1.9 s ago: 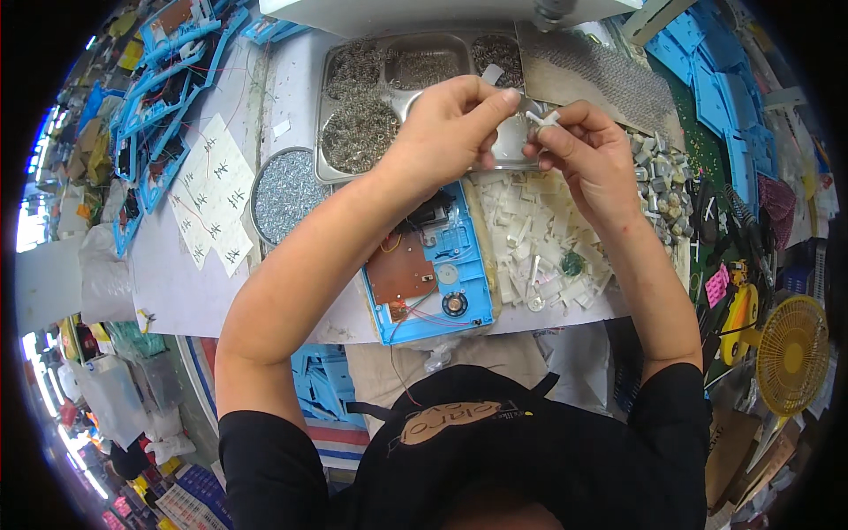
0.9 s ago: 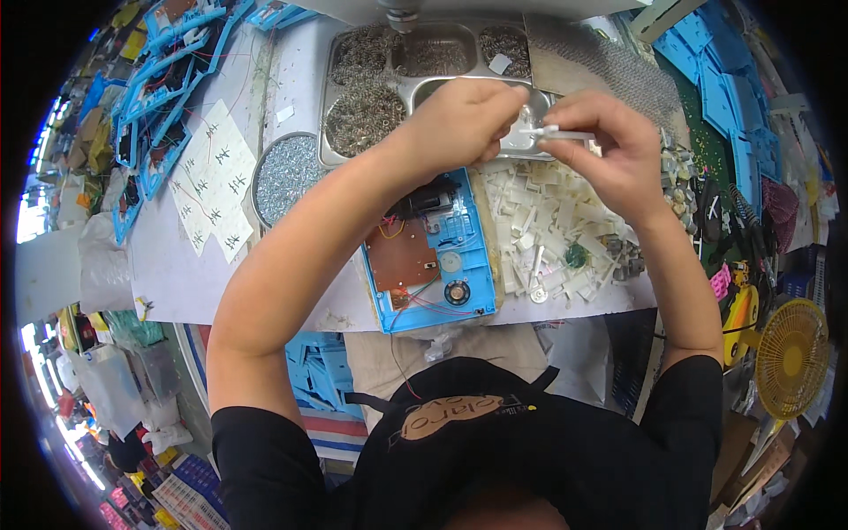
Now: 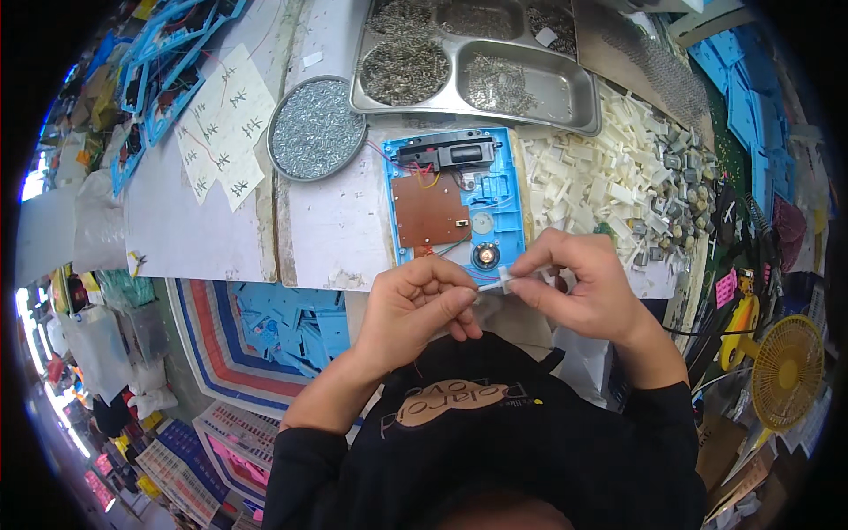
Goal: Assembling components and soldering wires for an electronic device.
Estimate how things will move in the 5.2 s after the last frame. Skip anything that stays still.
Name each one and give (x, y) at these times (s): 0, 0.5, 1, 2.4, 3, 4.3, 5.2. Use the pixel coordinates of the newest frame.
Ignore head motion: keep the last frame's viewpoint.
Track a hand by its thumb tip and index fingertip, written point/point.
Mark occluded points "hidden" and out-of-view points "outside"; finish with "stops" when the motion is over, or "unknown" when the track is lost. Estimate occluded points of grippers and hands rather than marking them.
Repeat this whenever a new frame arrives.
white plastic slider piece: (510, 277) (491, 309) (570, 242) (489, 218) (496, 223) stops
gray button component with yellow end: hidden hidden hidden hidden (659, 206) (621, 239) (646, 245)
left hand: (465, 294)/(468, 287) (485, 325)/(490, 311) (483, 208)/(492, 180) (459, 242)/(452, 237) (466, 272)/(476, 236) (619, 262)/(600, 258) (653, 76)/(652, 71)
right hand: (514, 286)/(519, 275) (519, 319)/(500, 296) (573, 263)/(572, 234) (528, 246)/(510, 218) (650, 205)/(648, 188) (626, 258)/(637, 229) (641, 266)/(650, 228)

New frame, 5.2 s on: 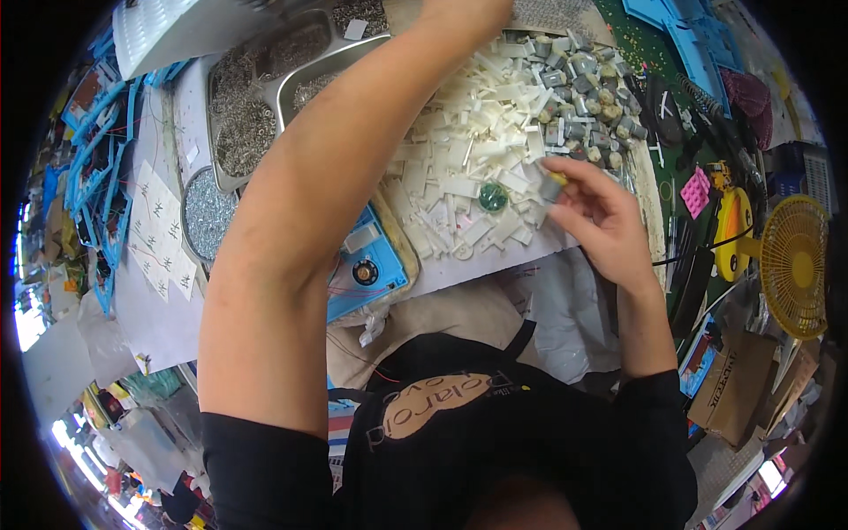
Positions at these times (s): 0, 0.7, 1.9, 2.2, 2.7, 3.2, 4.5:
gray button component with yellow end: (551, 187) hidden (481, 215) (495, 213) (525, 191) (514, 201) (504, 214)
left hand: outside (378, 301)/(376, 287) (378, 69)/(374, 59) (439, 50)/(433, 47) (392, 76)/(369, 72) outside (315, 68)/(320, 50)
right hand: (555, 213)/(548, 167) (518, 199)/(488, 176) (489, 242)/(470, 185) (500, 240)/(484, 183) (526, 222)/(514, 165) (519, 231)/(506, 171) (509, 245)/(495, 181)

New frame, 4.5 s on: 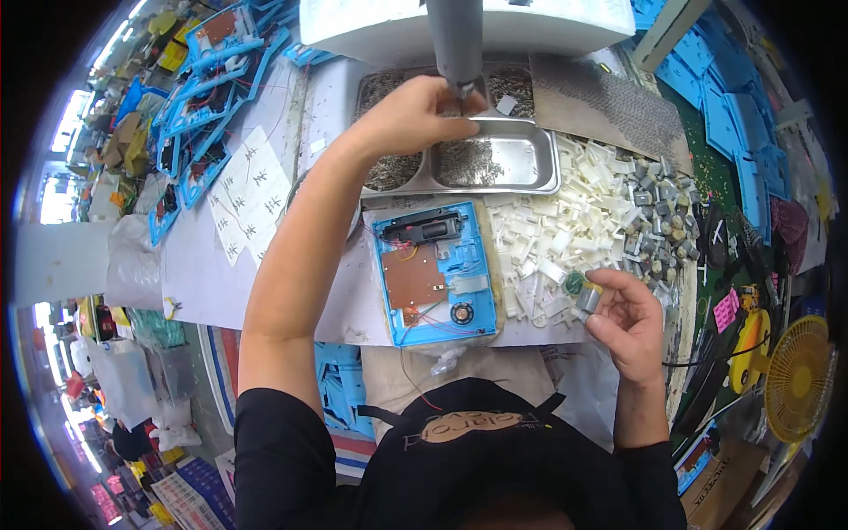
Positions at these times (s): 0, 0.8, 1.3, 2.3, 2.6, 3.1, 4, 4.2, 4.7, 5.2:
gray button component with yellow end: (588, 298) (598, 282) (486, 324) (472, 341) (473, 344) (476, 353) (466, 342) (464, 342) (475, 319) (501, 242)
left hand: (476, 128)/(479, 112) (370, 204)/(373, 204) (456, 356)/(449, 341) (466, 368)/(451, 351) (461, 359)/(456, 344) (462, 363)/(459, 345) (459, 348)/(449, 325) (458, 348)/(444, 327) (450, 330)/(445, 314) (478, 281)/(473, 279)
right hand: (586, 322)/(588, 271) (597, 305)/(598, 265) (491, 342)/(476, 294) (475, 363)/(467, 312) (477, 358)/(470, 329) (481, 364)/(465, 359) (482, 358)/(462, 340) (482, 358)/(463, 343) (504, 323)/(486, 310) (509, 255)/(501, 226)

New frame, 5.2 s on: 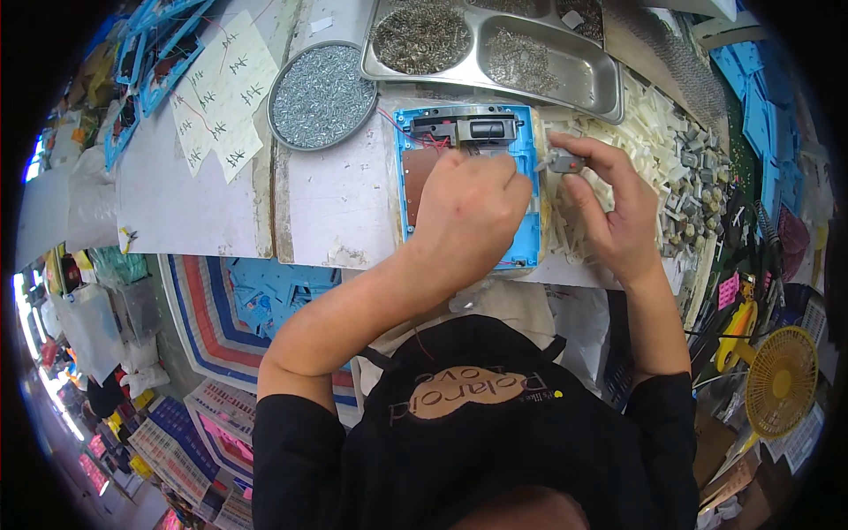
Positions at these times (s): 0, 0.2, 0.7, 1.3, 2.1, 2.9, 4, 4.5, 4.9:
gray button component with yellow end: (566, 163) (525, 171) (518, 165) stops
black soldering iron: hidden hidden hidden hidden (772, 262) (607, 258) (605, 254) (612, 249) (607, 236)
thin yellow wire: (447, 152) (447, 152) (479, 150) (503, 153) hidden hidden hidden hidden hidden
left hand: (519, 203)/(515, 200) (481, 234)/(486, 222) (465, 169)/(467, 156) (496, 176)/(497, 164) (506, 179)/(505, 170) (499, 180)/(500, 172) (501, 181)/(503, 172) (499, 183)/(504, 170) (496, 173)/(508, 160)
right hand: (567, 180)/(567, 145) (540, 181)/(537, 151) (537, 174)/(534, 152) (518, 163)/(522, 151) (782, 296)/(777, 282) (594, 274)/(610, 246) (592, 270)/(608, 243) (600, 269)/(616, 239) (596, 255)/(612, 226)

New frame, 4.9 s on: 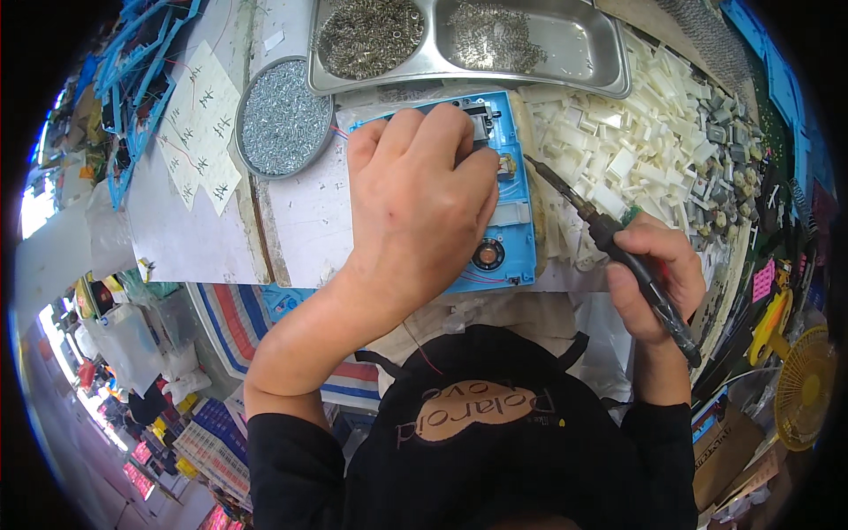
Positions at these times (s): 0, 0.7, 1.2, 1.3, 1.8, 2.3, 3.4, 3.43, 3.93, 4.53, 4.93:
black soldering iron: (616, 245) (607, 245) (618, 248) (618, 247) (634, 237) (608, 237) (548, 157) (542, 153) (482, 128) (486, 128) (597, 214)
thin red wire: (341, 132) (341, 132) (341, 132) (341, 132) (380, 167) (393, 151) (450, 159) (452, 158) (445, 165) (450, 159) (442, 156)
left hand: (476, 177)/(487, 161) (476, 178)/(480, 172) (477, 181)/(478, 174) (480, 186)/(487, 162) (359, 187)/(354, 177) (372, 160)/(364, 155) (445, 174)/(440, 161) (447, 174)/(441, 161) (443, 173)/(433, 162) (439, 174)/(430, 163) (433, 168)/(421, 168)
right hand: (603, 268)/(622, 233) (590, 262)/(605, 230) (605, 271)/(623, 236) (606, 270)/(622, 234) (626, 262)/(643, 225) (596, 272)/(616, 224) (524, 211)/(529, 143) (509, 199)/(509, 128) (460, 166)/(441, 99) (469, 165)/(449, 102) (569, 229)/(598, 184)

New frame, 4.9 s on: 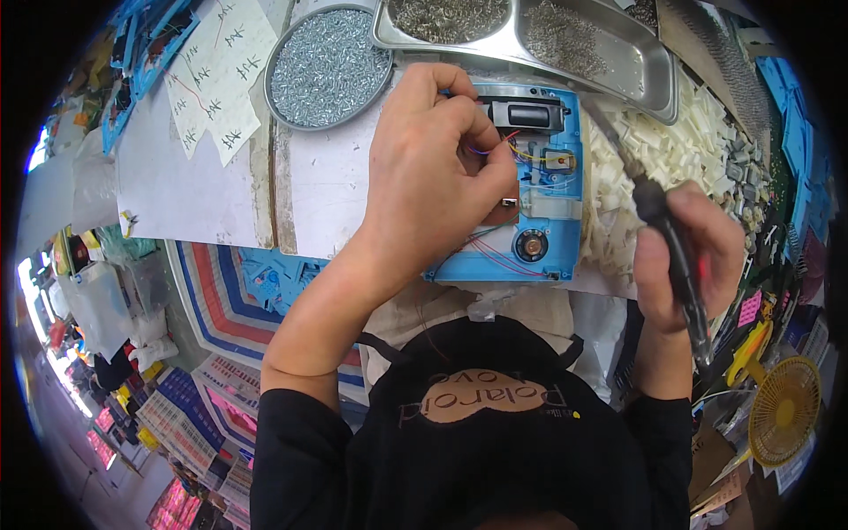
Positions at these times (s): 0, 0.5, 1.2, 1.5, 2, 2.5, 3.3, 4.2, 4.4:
black soldering iron: (659, 223) (604, 241) (602, 241) (613, 232) (607, 224) (611, 224) (655, 244) (691, 259) (688, 257)
left hand: (492, 148)/(481, 146) (487, 144)/(476, 139) (490, 143)/(476, 139) (489, 142)/(479, 137) (489, 141)/(478, 139) (488, 141)/(479, 136) (494, 146)/(481, 136) (542, 195)/(550, 183) (525, 197)/(541, 187)
right hand: (628, 231)/(667, 197) (578, 247)/(602, 223) (581, 239)/(591, 224) (589, 239)/(610, 213) (587, 229)/(598, 204) (593, 228)/(602, 200) (637, 249)/(665, 220) (676, 263)/(702, 239) (669, 263)/(698, 237)

